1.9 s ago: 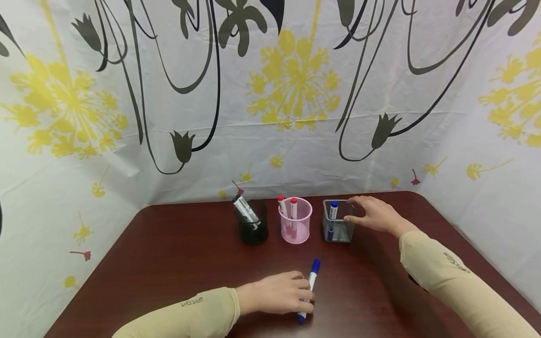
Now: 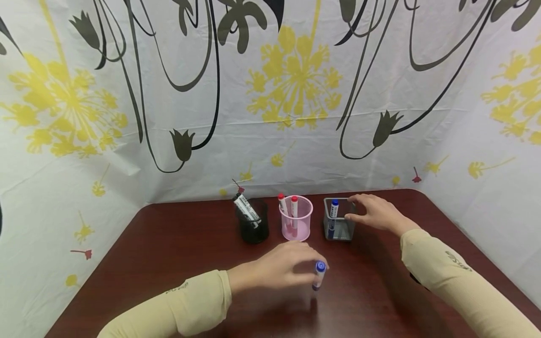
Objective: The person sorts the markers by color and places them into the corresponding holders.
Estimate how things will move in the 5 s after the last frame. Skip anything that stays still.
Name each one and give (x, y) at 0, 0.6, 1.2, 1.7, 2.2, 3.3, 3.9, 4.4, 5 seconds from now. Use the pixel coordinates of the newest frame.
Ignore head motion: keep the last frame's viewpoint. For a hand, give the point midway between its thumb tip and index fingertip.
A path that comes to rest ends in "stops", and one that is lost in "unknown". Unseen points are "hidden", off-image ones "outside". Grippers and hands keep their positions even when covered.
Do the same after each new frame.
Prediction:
white marker with blue cap: (319, 276) (324, 259) (331, 240) (337, 221) (337, 201) (344, 175) (347, 179) (344, 197) (343, 217)
left hand: (328, 274) (334, 252) (340, 230) (346, 212) (347, 188) (354, 160) (358, 165) (353, 184) (349, 185)

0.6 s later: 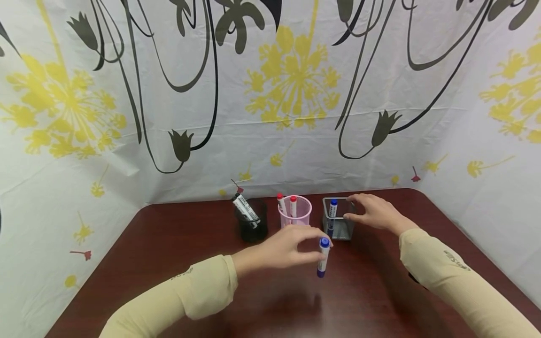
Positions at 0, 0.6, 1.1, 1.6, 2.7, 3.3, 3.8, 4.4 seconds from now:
white marker with blue cap: (323, 258) (329, 239) (335, 220) (336, 201) (343, 174) (346, 179) (343, 196) (342, 217)
left hand: (333, 251) (338, 229) (344, 211) (345, 187) (352, 159) (356, 165) (352, 183) (348, 184)

